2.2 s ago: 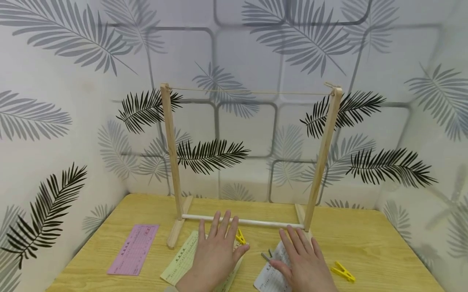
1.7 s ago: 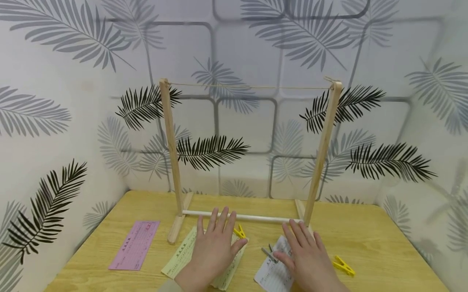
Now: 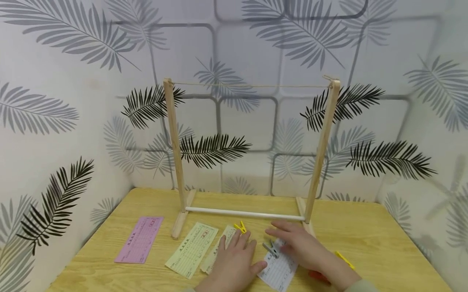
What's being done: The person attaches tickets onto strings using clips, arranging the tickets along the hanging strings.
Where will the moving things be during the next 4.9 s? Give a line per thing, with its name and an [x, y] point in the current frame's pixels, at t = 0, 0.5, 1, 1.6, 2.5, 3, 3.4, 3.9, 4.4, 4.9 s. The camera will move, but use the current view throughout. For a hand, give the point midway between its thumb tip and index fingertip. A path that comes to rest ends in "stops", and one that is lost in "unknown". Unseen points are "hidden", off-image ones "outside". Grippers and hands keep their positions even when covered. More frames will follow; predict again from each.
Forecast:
white ticket: [279, 266] [279, 266] [276, 265] [272, 264] [274, 265] [273, 262] [268, 259] [264, 259] [257, 253] [245, 230]
grey clip: [271, 249] [271, 249] [271, 249] [267, 246] [269, 244] [274, 238] [275, 235] [276, 235] [279, 233] [283, 228]
left hand: [260, 244] [262, 251] [258, 256] [256, 253] [257, 256] [258, 254] [257, 252] [254, 247] [245, 238] [236, 219]
right hand: [272, 232] [270, 234] [270, 237] [269, 234] [274, 237] [278, 234] [277, 229] [276, 227] [276, 225] [278, 220]

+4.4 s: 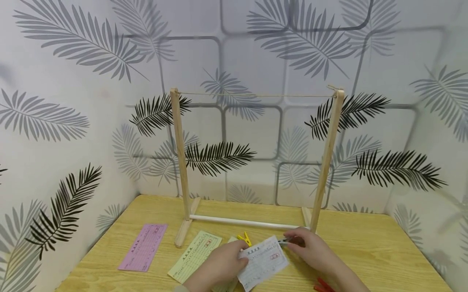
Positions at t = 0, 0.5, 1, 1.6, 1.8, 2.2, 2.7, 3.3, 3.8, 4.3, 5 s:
white ticket: [262, 263] [249, 239] [239, 208] [224, 184] [220, 179] [212, 172] [206, 162] [203, 152] [200, 149] [199, 146] [200, 141]
grey clip: [284, 242] [288, 238] [287, 237] [283, 222] [281, 211] [272, 183] [251, 143] [223, 103] [209, 86] [202, 85] [198, 87]
left hand: [250, 247] [240, 227] [230, 207] [219, 189] [214, 184] [207, 176] [203, 169] [201, 159] [198, 155] [199, 153] [199, 148]
right hand: [281, 234] [283, 229] [284, 228] [280, 211] [277, 201] [270, 177] [252, 140] [227, 100] [216, 85] [209, 82] [205, 83]

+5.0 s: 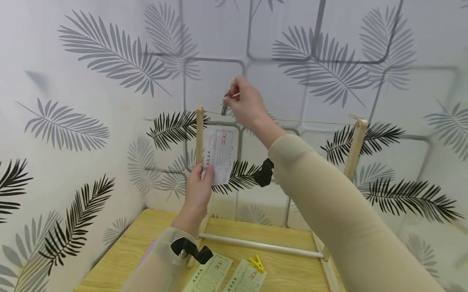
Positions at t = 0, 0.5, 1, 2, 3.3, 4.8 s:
white ticket: [219, 157] [219, 154] [220, 150] [218, 150] [216, 151] [218, 146]
grey clip: [225, 105] [224, 109] [223, 115] [222, 117] [221, 112] [221, 112]
left hand: [217, 164] [216, 161] [216, 160] [216, 159] [208, 173] [197, 206]
right hand: [231, 101] [229, 104] [227, 108] [226, 111] [239, 122] [254, 227]

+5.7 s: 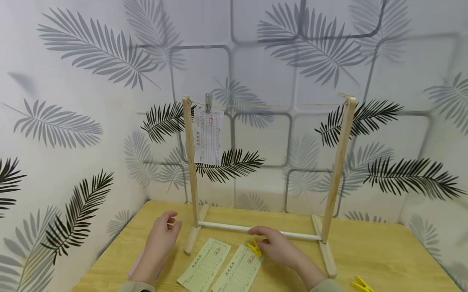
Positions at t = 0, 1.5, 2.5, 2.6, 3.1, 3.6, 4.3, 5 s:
pink ticket: [137, 264] [137, 264] [154, 256] [155, 257] [155, 256] [157, 251] [180, 227] [214, 203]
yellow clip: [254, 248] [257, 251] [256, 253] [256, 252] [254, 251] [254, 246] [254, 240] [261, 189]
left hand: [184, 211] [160, 235] [159, 242] [159, 243] [160, 238] [159, 230] [174, 213] [200, 189]
right hand: [252, 230] [256, 237] [254, 238] [255, 238] [256, 241] [257, 237] [259, 231] [266, 184]

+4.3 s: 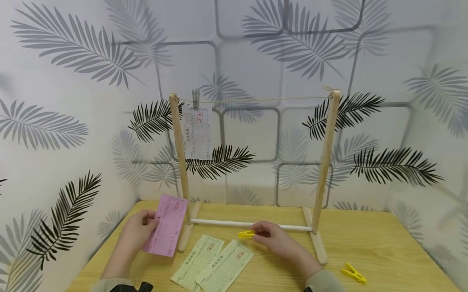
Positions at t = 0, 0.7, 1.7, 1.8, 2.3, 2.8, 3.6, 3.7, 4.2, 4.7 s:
pink ticket: [166, 225] [193, 199] [221, 164] [223, 161] [230, 151] [232, 146] [231, 145] stops
yellow clip: [246, 234] [251, 184] [245, 109] [243, 104] [240, 95] [232, 93] [231, 101] [231, 102] stops
left hand: [166, 212] [191, 187] [217, 156] [219, 154] [225, 144] [226, 140] [225, 139] stops
right hand: [252, 226] [256, 179] [248, 106] [247, 101] [242, 91] [234, 89] [232, 95] [232, 97] stops

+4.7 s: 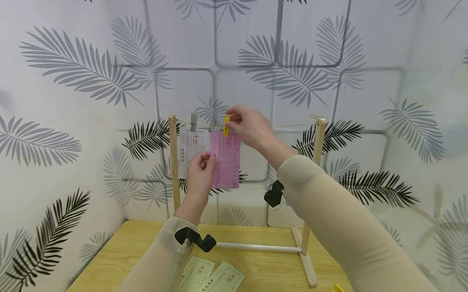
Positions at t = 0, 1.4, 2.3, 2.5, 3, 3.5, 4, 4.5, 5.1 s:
left hand: [218, 155] [213, 171] [203, 208] [203, 217] [213, 236] [220, 249] [224, 258] [224, 264] [224, 268]
right hand: [228, 121] [252, 167] [277, 224] [281, 232] [293, 255] [299, 264] [302, 273] [302, 279] [305, 286]

